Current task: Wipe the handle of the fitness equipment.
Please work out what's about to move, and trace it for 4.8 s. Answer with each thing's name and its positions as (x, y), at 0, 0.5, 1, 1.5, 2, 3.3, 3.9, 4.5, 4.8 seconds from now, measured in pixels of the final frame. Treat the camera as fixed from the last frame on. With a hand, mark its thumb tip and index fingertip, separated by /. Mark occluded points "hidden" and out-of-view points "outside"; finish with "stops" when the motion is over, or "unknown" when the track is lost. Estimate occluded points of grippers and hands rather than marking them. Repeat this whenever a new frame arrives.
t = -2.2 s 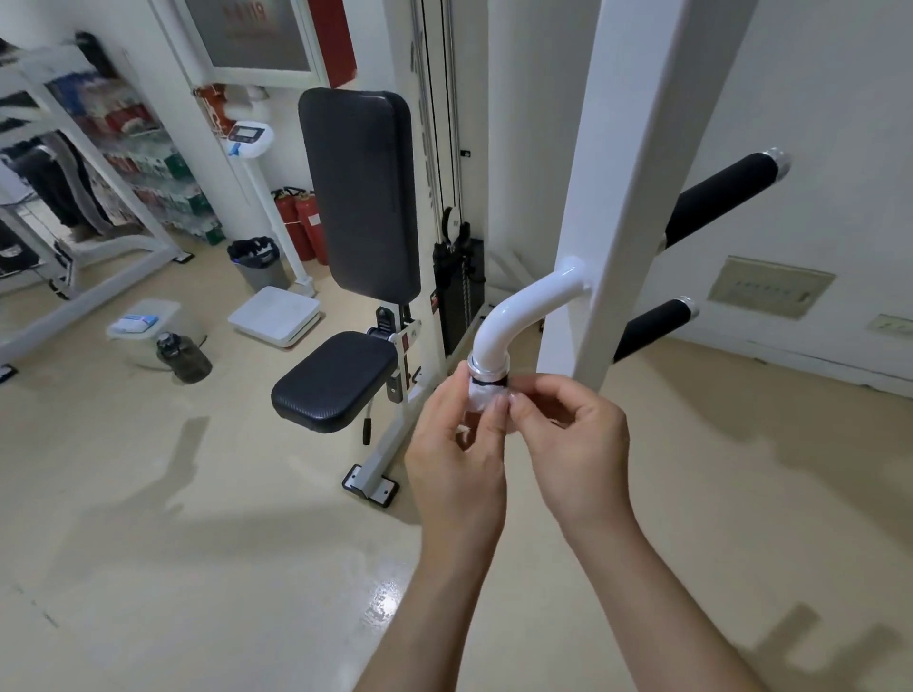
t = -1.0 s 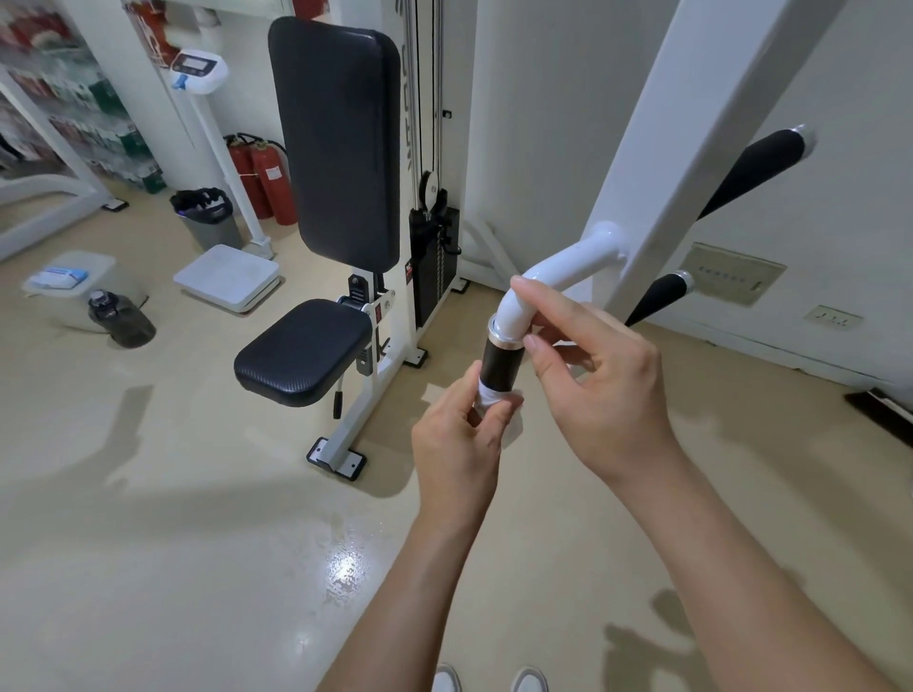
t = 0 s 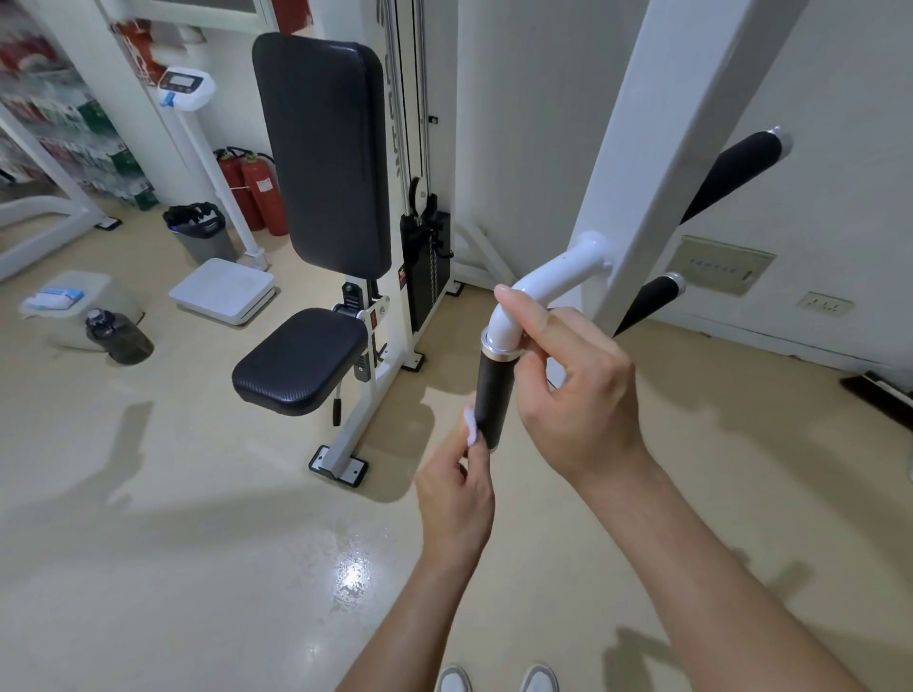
white wet wipe: (471, 425) (487, 425) (548, 439) (579, 379) (542, 352) (507, 400) (489, 428) (561, 444) (622, 449)
left hand: (473, 426)/(495, 437) (477, 415)/(486, 451) (539, 433)/(566, 415) (545, 397)/(552, 345) (506, 371)/(501, 318) (479, 380)/(491, 380) (473, 390)/(469, 364) (551, 426)/(541, 435) (580, 462)/(604, 463)
right hand: (547, 343)/(508, 283) (543, 352)/(506, 277) (541, 435)/(528, 446) (563, 377)/(571, 367) (538, 351)/(530, 337) (503, 390)/(486, 374) (491, 432)/(477, 430) (574, 440)/(565, 434) (650, 442)/(644, 442)

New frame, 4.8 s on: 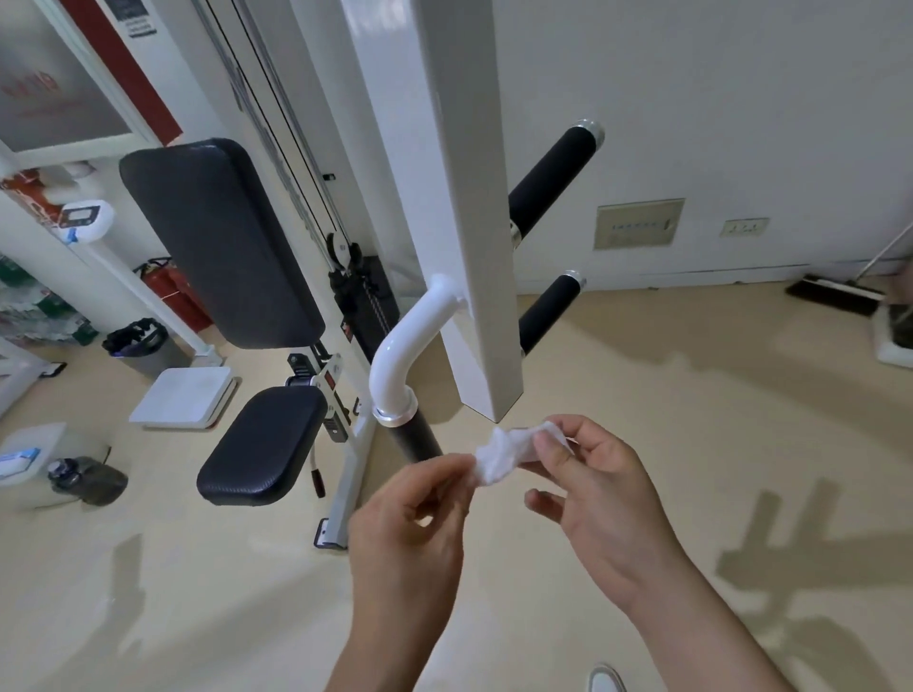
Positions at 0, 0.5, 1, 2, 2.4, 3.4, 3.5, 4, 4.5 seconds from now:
white wet wipe: (508, 451) (576, 482) (558, 521) (609, 346) (565, 312) (495, 305) (479, 322) (498, 302) (477, 309)
left hand: (473, 477)/(486, 472) (437, 480)/(457, 525) (468, 498)/(441, 519) (583, 339)/(581, 319) (563, 340)/(579, 326) (462, 303)/(403, 218) (493, 307)/(464, 229) (507, 407)/(483, 345) (498, 414)/(479, 355)
right hand: (535, 434)/(529, 436) (624, 404)/(613, 435) (614, 517)/(574, 460) (620, 344)/(630, 383) (575, 311)/(555, 321) (514, 324)/(499, 311) (489, 351)/(474, 341) (507, 311)/(496, 316) (485, 311)/(478, 321)

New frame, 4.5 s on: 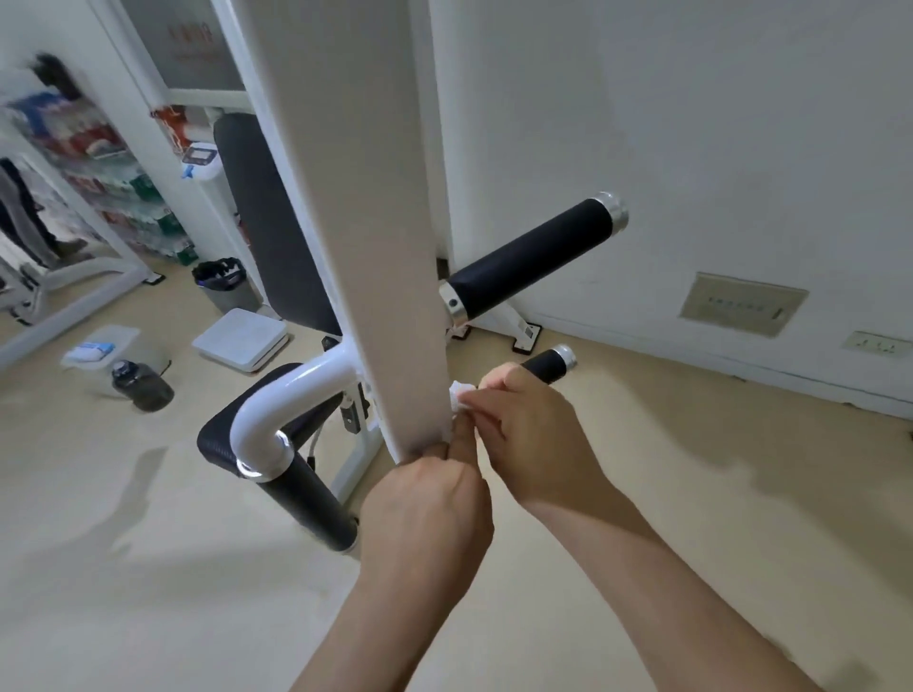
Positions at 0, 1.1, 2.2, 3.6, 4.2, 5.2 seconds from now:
white wet wipe: (461, 394) (482, 382) (559, 355) (561, 412) (535, 398) (457, 437)
left hand: (444, 528)/(450, 445) (480, 474)/(481, 448) (488, 454)/(478, 417) (514, 470)/(519, 396) (447, 478)/(459, 423) (425, 459)/(429, 457)
right hand: (468, 400)/(459, 407) (496, 391)/(490, 390) (573, 361)/(565, 353) (563, 405)/(554, 391) (532, 398)/(539, 392) (462, 433)/(446, 441)

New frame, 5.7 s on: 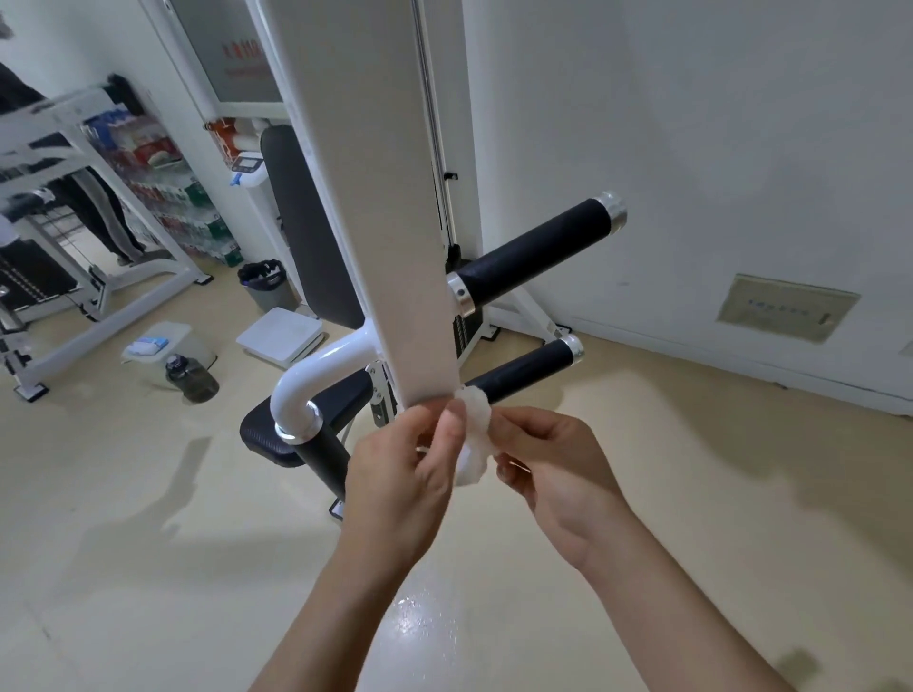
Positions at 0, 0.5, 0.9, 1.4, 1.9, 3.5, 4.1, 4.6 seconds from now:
white wet wipe: (472, 432) (563, 429) (613, 477) (636, 474) (495, 339) (476, 311) (469, 295) (484, 265)
left hand: (463, 398)/(473, 422) (551, 498)/(518, 493) (548, 476)/(530, 490) (582, 443)/(596, 431) (456, 357)/(464, 334) (458, 379)/(475, 328) (446, 377)/(462, 357) (456, 365)/(474, 307)
right hand: (475, 417)/(465, 419) (620, 342)/(619, 391) (654, 393)/(652, 381) (653, 416)/(590, 396) (498, 312)/(485, 311) (493, 296)/(465, 317) (492, 300)/(490, 314) (513, 310)/(491, 263)

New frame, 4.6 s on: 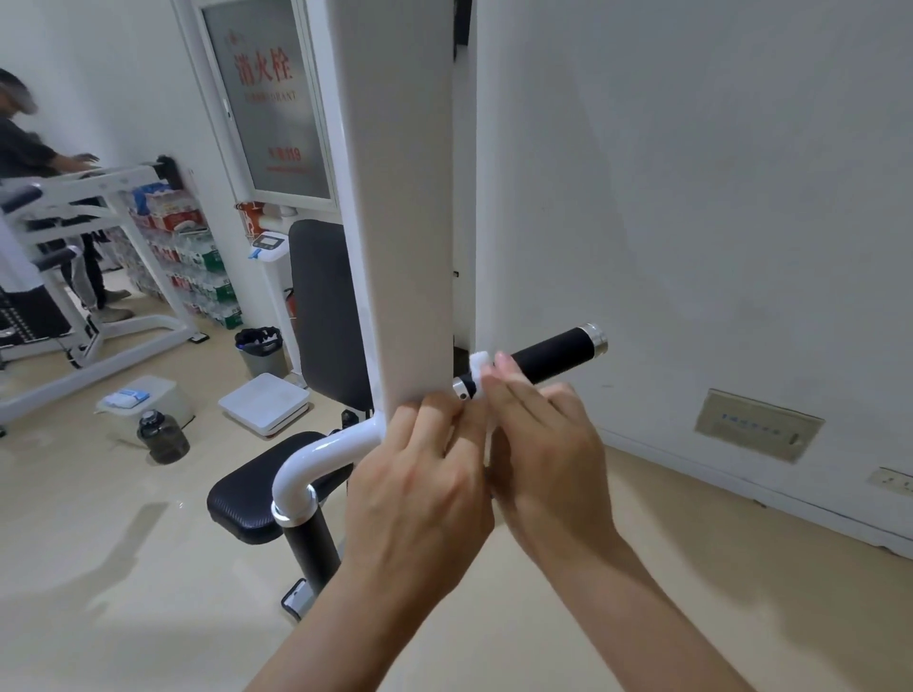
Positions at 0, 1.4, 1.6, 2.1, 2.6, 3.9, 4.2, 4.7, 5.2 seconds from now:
white wet wipe: (481, 367) (494, 360) (561, 337) (562, 335) (576, 387) (496, 412) (478, 427) (457, 443) (456, 425)
left hand: (450, 450)/(469, 401) (470, 454)/(476, 413) (463, 448)/(470, 414) (462, 454)/(475, 417) (464, 453)/(476, 413) (418, 456)/(444, 405) (429, 449)/(449, 396) (434, 442)/(436, 455) (418, 449)/(431, 436)
right hand: (502, 407)/(487, 365) (515, 365)/(501, 361) (572, 329)/(559, 320) (582, 335)/(559, 316) (558, 389)/(555, 377) (490, 387)/(489, 387) (455, 410)/(463, 411) (450, 443)/(424, 439) (447, 431)/(430, 442)

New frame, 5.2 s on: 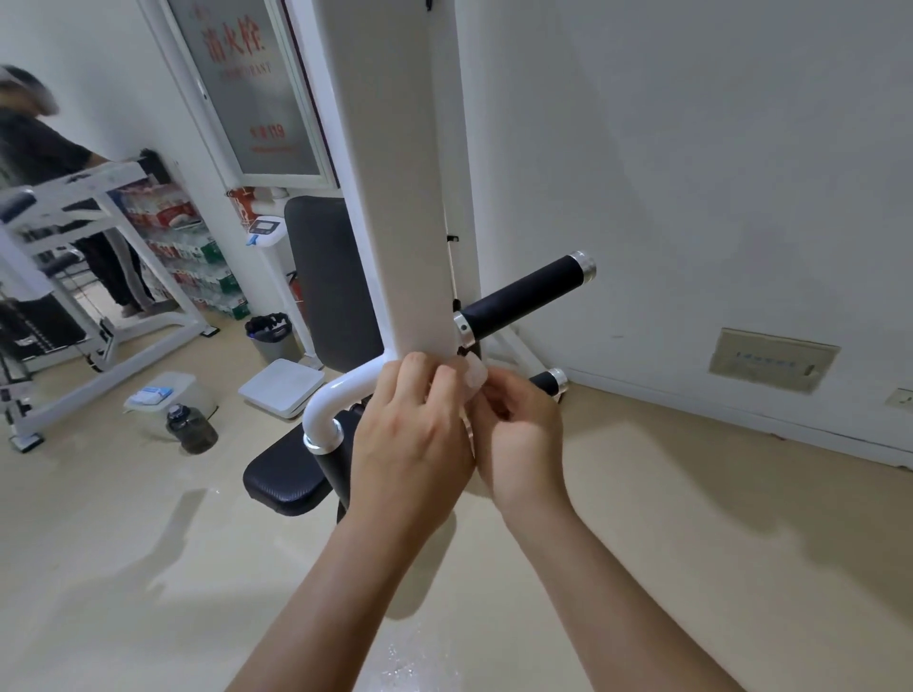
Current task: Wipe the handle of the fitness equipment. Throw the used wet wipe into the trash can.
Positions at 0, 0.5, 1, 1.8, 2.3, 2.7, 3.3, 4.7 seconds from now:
white wet wipe: (474, 374) (484, 395) (263, 473) outside outside outside outside (78, 273)
left hand: (439, 400)/(451, 386) (465, 409)/(473, 378) (304, 533)/(297, 409) outside outside outside outside (46, 270)/(47, 264)
right hand: (466, 381)/(451, 391) (468, 394)/(449, 396) (270, 430)/(276, 459) outside outside outside outside (80, 275)/(79, 273)

